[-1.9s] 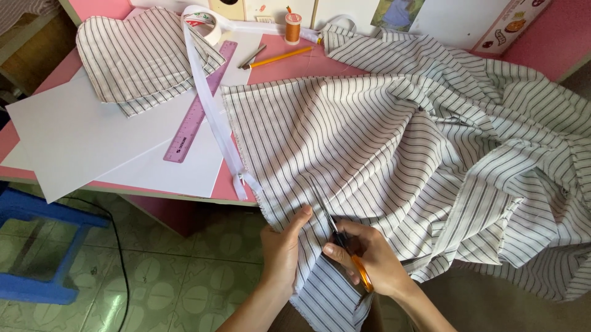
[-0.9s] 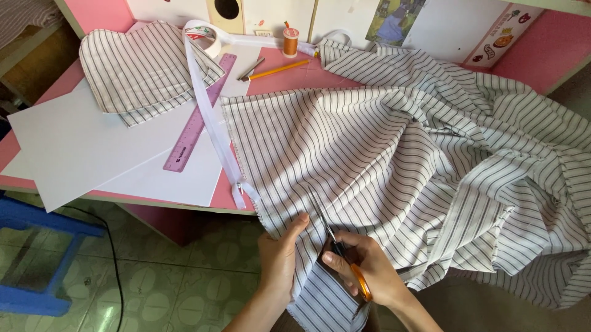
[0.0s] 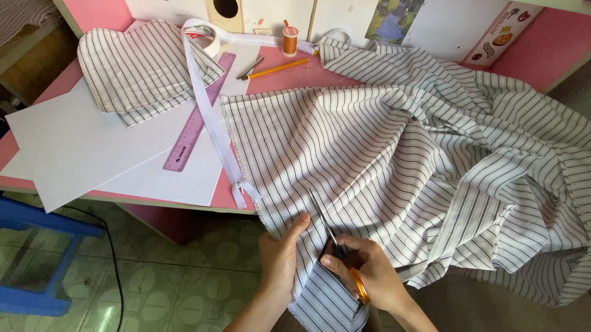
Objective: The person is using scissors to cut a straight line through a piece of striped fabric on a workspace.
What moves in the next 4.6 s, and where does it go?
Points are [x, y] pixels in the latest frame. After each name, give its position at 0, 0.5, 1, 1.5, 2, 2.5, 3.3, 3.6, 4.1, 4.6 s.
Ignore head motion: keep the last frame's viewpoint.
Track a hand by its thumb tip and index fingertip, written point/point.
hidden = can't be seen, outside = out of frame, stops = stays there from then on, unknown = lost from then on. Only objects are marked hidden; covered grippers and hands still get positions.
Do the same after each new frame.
orange-handled scissors: [337, 249] [338, 250] [335, 246] [336, 246] [336, 246] [336, 246] [343, 250] [340, 246] [334, 237] [331, 235]
left hand: [309, 213]/[305, 221] [308, 214]/[305, 223] [308, 216]/[300, 229] [310, 217]/[297, 230] [308, 214]/[293, 239] [308, 215]/[303, 229] [308, 212]/[297, 197] [309, 223]/[308, 213] [306, 221]/[302, 214] [305, 218]/[297, 205]
right hand: [319, 262]/[324, 267] [320, 263]/[326, 269] [320, 258]/[325, 266] [318, 256]/[329, 269] [316, 256]/[332, 270] [317, 257]/[326, 267] [327, 259]/[333, 270] [322, 253]/[329, 263] [318, 247]/[321, 253] [315, 247]/[321, 251]

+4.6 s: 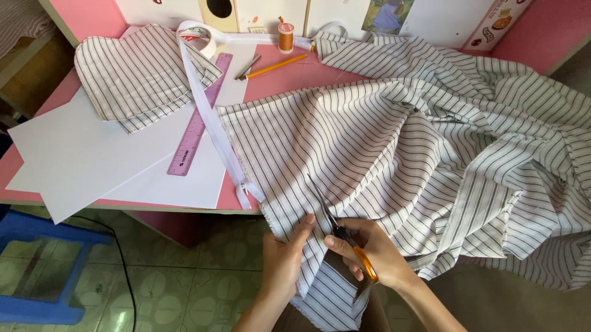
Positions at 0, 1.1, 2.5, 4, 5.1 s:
left hand: [312, 217]/[303, 203] [309, 215]/[307, 205] [305, 214]/[303, 206] [306, 226]/[308, 227] [296, 221]/[285, 228]

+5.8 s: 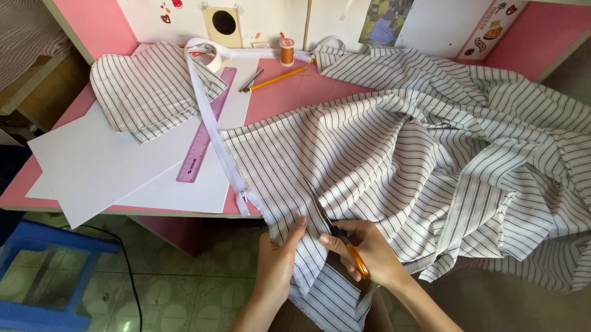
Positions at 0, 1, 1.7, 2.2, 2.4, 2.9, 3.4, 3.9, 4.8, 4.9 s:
orange-handled scissors: [336, 231] [331, 229] [333, 230] [339, 220] [332, 214] [327, 236] [329, 245] [327, 235] stops
left hand: [305, 218]/[297, 210] [303, 222]/[292, 220] [301, 222]/[287, 225] [300, 223]/[287, 223] [296, 223]/[289, 219] [309, 260]/[301, 248] [293, 211]/[283, 206] stops
right hand: [320, 241]/[320, 244] [316, 241]/[331, 255] [316, 243]/[328, 253] [316, 228]/[332, 245] [310, 224]/[330, 244] [313, 249]/[331, 264] [312, 258]/[334, 268] [313, 249]/[326, 264] [309, 249]/[324, 265] [308, 249]/[321, 262]

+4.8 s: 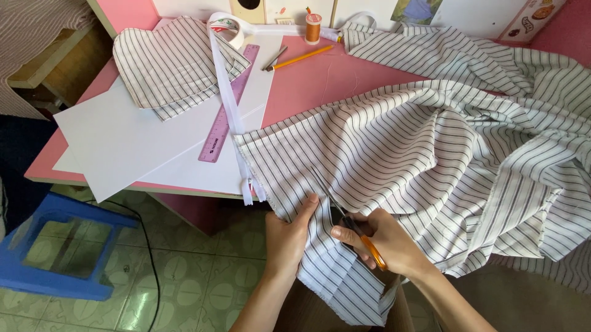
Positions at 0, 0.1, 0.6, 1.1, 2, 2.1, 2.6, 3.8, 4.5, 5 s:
orange-handled scissors: [348, 221] [348, 222] [350, 223] [349, 224] [343, 216] [341, 215] [337, 215] [338, 215] [334, 210] [329, 213]
left hand: [316, 195]/[308, 189] [316, 197]/[306, 189] [313, 196]/[308, 189] [315, 196]/[309, 190] [312, 199]/[308, 190] [311, 200]/[308, 192] [316, 205]/[311, 199] [312, 206]/[308, 196] [305, 217]/[300, 212] [304, 229]/[297, 225]
right hand: [333, 236]/[348, 252] [333, 236]/[344, 249] [331, 234]/[351, 249] [332, 236]/[346, 250] [327, 226]/[341, 244] [325, 223]/[342, 244] [319, 224]/[341, 245] [320, 228]/[347, 246] [319, 216]/[334, 234] [314, 220]/[323, 232]

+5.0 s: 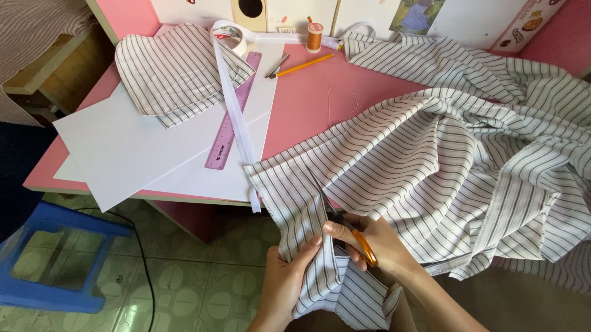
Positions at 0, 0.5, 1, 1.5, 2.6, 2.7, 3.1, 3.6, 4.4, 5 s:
orange-handled scissors: [338, 219] [345, 238] [337, 239] [334, 236] [334, 238] [333, 238] [330, 238] [328, 240] [324, 235] [325, 235]
large striped fabric: [447, 174] [452, 176] [463, 181] stops
left hand: [315, 236]/[306, 232] [303, 196]/[307, 198] [288, 211]/[277, 252] [288, 210]/[274, 252] [287, 211]/[278, 252] [286, 211]/[277, 251] [287, 212]/[278, 251] [286, 217]/[275, 256] [286, 220]/[275, 259] [282, 219]/[276, 254]
right hand: [324, 227]/[332, 239] [323, 251]/[350, 254] [328, 248]/[331, 230] [320, 245]/[329, 255] [317, 248]/[330, 256] [317, 248]/[326, 255] [317, 247]/[322, 251] [307, 243]/[321, 254] stops

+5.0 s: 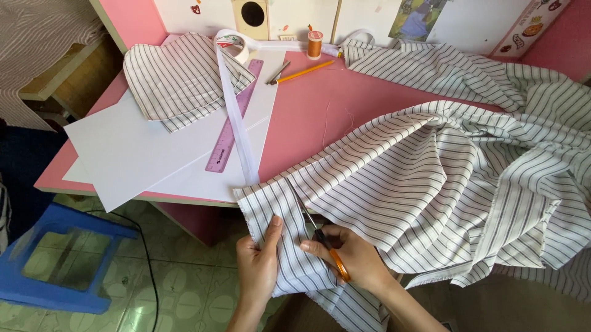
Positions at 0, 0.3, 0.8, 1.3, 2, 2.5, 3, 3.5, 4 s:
orange-handled scissors: [320, 236] [325, 241] [345, 254] [338, 255] [324, 249] [322, 248] [325, 236] [327, 228] [328, 229]
large striped fabric: [452, 184] [453, 187] [466, 193] [465, 195] [457, 194] [455, 193] [452, 180] [455, 174] [461, 178]
left hand: [279, 221]/[272, 255] [281, 229]/[272, 226] [292, 200]/[278, 184] [289, 206]/[292, 212] [291, 222]/[292, 220] [290, 219]/[289, 213] [295, 207]/[295, 204] [301, 198]/[300, 198] [298, 197]/[297, 193]
right hand: [298, 242]/[312, 254] [306, 254]/[317, 259] [328, 272]/[339, 274] [329, 269]/[327, 269] [307, 261]/[324, 270] [305, 259]/[317, 268] [305, 247]/[329, 260] [307, 238]/[336, 250] [307, 240]/[342, 251]

